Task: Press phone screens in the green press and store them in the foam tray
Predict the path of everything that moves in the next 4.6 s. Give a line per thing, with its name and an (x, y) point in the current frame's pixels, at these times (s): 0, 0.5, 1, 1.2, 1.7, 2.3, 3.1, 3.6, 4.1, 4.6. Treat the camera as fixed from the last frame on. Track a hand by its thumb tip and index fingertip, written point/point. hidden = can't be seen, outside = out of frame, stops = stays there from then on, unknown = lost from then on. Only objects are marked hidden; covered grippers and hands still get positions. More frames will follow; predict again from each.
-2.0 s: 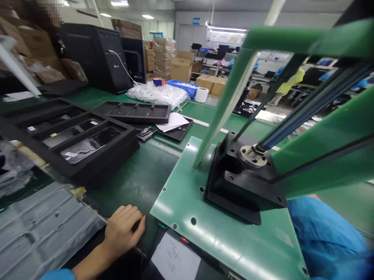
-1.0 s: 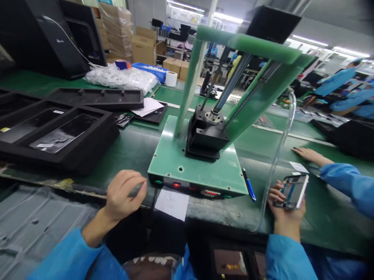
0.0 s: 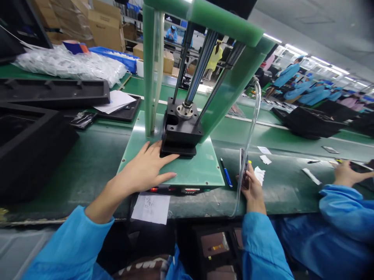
right hand: (245, 171)/(246, 164) (242, 169)/(248, 159) (240, 170)/(247, 160) (240, 170)/(244, 162) (239, 169)/(241, 170) (240, 170)/(244, 159) (239, 172)/(240, 170) (239, 171)/(245, 159) (239, 171)/(241, 165) (239, 171)/(245, 159)

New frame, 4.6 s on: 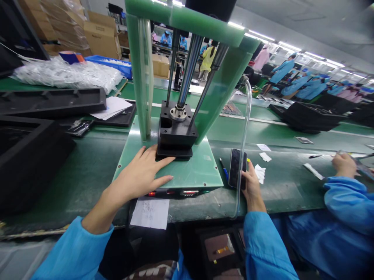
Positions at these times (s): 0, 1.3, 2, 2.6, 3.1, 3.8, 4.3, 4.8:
black phone with yellow tab: (237, 169) (237, 169) (237, 169) (234, 169) (236, 169) (236, 171) (237, 171) (274, 206)
black phone screen assembly: hidden hidden hidden hidden hidden hidden (173, 153) (155, 143)
left hand: (171, 176)/(173, 158) (171, 176)/(173, 158) (172, 176)/(173, 158) (171, 176)/(173, 157) (170, 176)/(171, 157) (167, 176)/(171, 157) (181, 165)/(174, 149) (145, 154)/(150, 146)
right hand: (239, 171)/(244, 158) (239, 171)/(244, 158) (239, 171)/(243, 158) (236, 171)/(237, 168) (238, 172)/(251, 160) (239, 172)/(245, 160) (240, 171)/(241, 162) (276, 209)/(271, 197)

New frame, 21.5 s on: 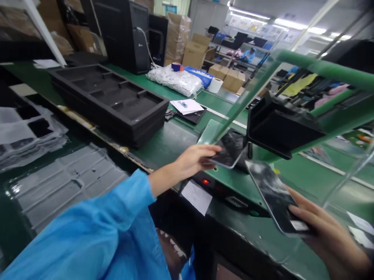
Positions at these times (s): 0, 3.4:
black phone with yellow tab: (229, 149) (145, 111)
left hand: (216, 156)/(221, 151) (143, 111)/(144, 109)
right hand: (286, 199)/(270, 184) (204, 117)/(206, 116)

